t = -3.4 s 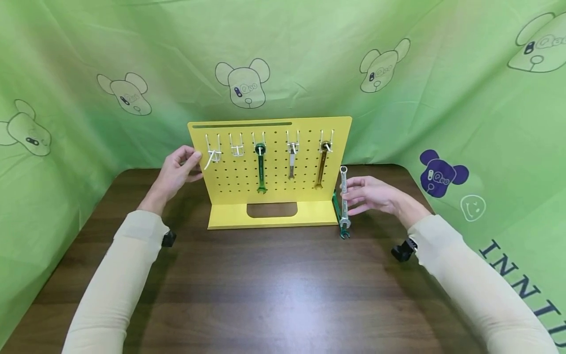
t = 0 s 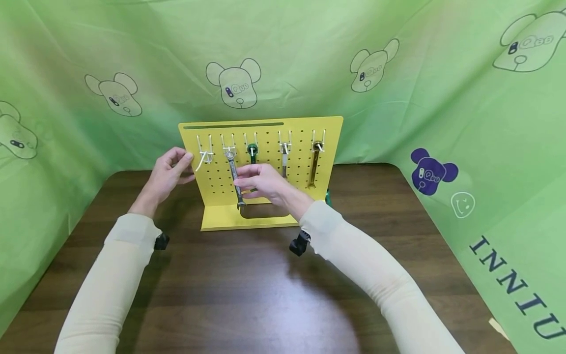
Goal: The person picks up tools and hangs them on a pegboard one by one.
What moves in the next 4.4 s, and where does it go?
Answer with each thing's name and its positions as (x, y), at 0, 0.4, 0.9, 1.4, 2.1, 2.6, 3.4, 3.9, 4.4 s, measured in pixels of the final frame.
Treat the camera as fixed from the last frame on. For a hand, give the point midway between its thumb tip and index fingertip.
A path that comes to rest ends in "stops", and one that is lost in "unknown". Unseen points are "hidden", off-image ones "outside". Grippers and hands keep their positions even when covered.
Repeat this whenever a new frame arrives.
silver combination wrench: (235, 180) (235, 176) (232, 175) (231, 174) (231, 170) stops
right hand: (249, 178) (248, 176) (246, 174) (246, 172) (247, 172) (252, 174) (340, 183) (349, 194) (346, 198)

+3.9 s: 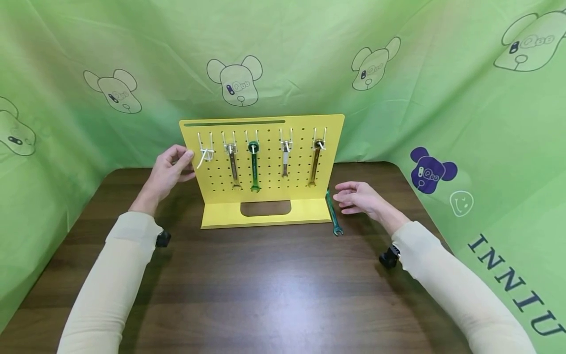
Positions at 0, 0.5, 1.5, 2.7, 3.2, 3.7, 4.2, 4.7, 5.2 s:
teal-green ratcheting wrench: (333, 212) (333, 212) (333, 208) (343, 210) (340, 206) (338, 203) (332, 208) (309, 209) (290, 214)
right hand: (349, 192) (346, 197) (345, 199) (349, 199) (352, 195) (348, 193) (345, 203) (324, 206) (294, 210)

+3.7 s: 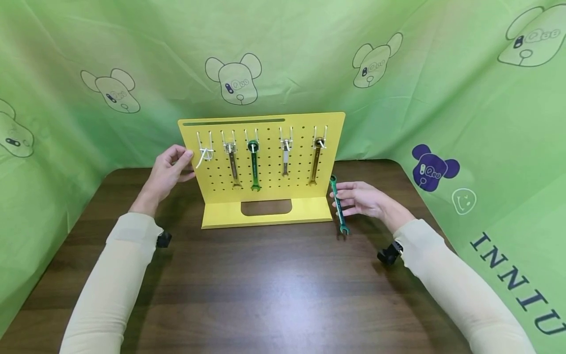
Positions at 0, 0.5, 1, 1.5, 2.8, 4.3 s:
teal-green ratcheting wrench: (339, 206) (335, 212) (316, 215) (288, 216) (234, 208) (215, 190)
right hand: (349, 192) (346, 202) (324, 205) (295, 210) (242, 202) (227, 188)

